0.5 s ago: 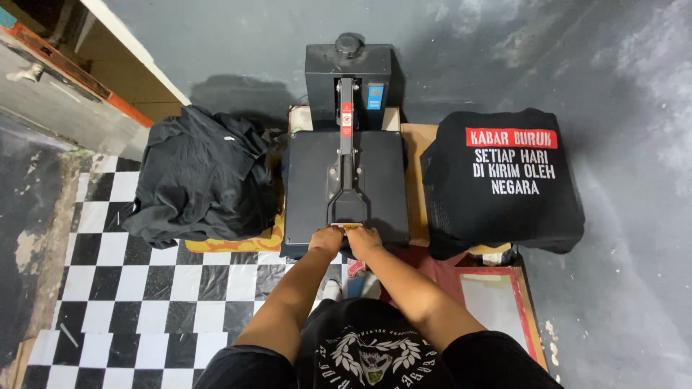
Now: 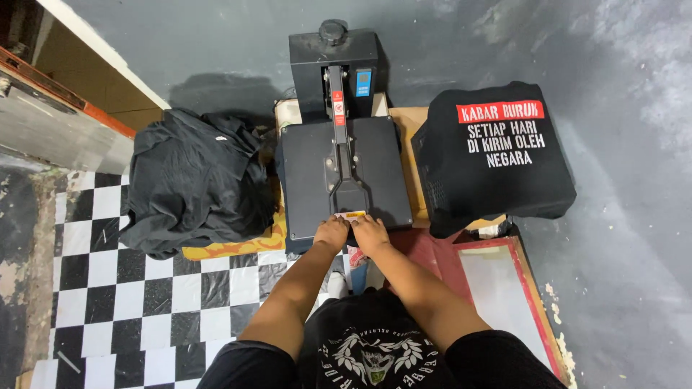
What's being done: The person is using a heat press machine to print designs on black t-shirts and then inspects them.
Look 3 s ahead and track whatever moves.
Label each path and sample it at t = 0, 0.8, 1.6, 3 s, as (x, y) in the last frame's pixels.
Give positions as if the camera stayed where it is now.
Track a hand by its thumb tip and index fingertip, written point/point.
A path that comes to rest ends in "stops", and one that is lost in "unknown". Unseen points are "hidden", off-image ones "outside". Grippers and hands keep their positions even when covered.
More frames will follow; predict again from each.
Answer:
black heat press lid with lever handle: (345, 176) (341, 174) (346, 174) (356, 152)
left hand: (343, 230)/(344, 225) (339, 230)/(342, 224) (343, 238)/(343, 227) (358, 201)/(360, 182)
right hand: (357, 229)/(356, 226) (357, 232)/(353, 224) (357, 233)/(355, 224) (377, 194)/(376, 178)

